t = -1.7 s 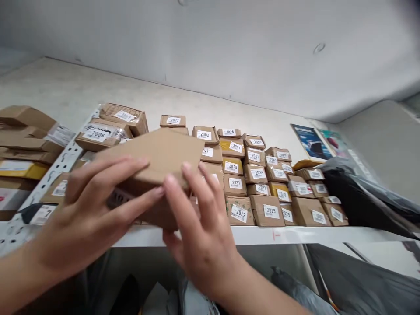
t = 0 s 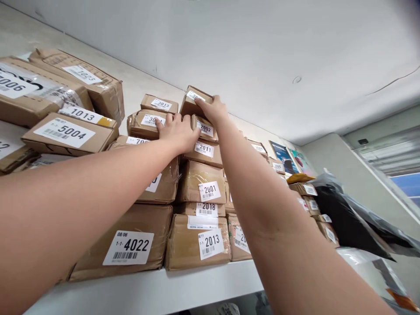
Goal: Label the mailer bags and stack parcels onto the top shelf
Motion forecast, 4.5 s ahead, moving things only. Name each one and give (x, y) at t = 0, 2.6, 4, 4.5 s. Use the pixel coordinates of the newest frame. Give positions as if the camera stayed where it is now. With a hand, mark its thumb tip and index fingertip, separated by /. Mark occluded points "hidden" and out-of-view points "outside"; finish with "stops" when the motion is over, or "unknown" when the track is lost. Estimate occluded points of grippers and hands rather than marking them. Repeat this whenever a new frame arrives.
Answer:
left hand: (198, 126)/(190, 120) (185, 125)/(148, 98) unknown
right hand: (198, 97)/(212, 98) (183, 127)/(207, 120) (310, 171)/(310, 168) (322, 181)/(322, 178)

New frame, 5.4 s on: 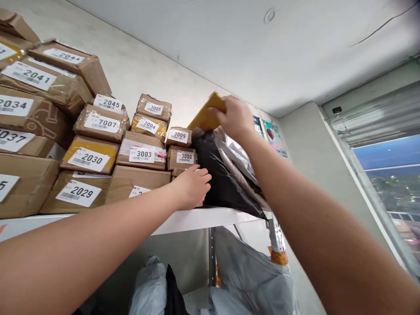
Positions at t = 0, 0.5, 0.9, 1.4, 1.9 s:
flat yellow parcel: (207, 116) (234, 157) (267, 208) (206, 192) (204, 193)
left hand: (206, 196)/(204, 190) (201, 176)/(206, 179) (200, 169)/(205, 174) (211, 174)/(203, 177) unknown

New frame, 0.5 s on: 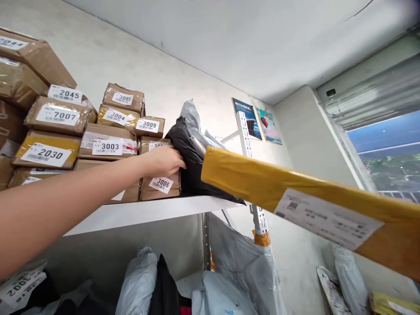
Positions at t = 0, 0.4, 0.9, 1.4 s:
flat yellow parcel: (204, 144) (235, 193) (184, 183) (183, 184)
bunch of black and gray mailer bags: (197, 157) (197, 157) (197, 157) (213, 162)

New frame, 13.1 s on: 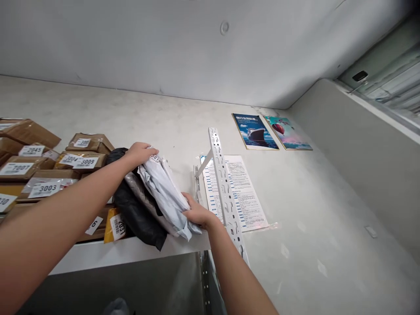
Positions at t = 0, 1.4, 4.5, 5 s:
left hand: (157, 150)/(152, 154) (162, 173)/(156, 173) unknown
right hand: (182, 220)/(179, 194) (190, 218)/(181, 198) outside outside

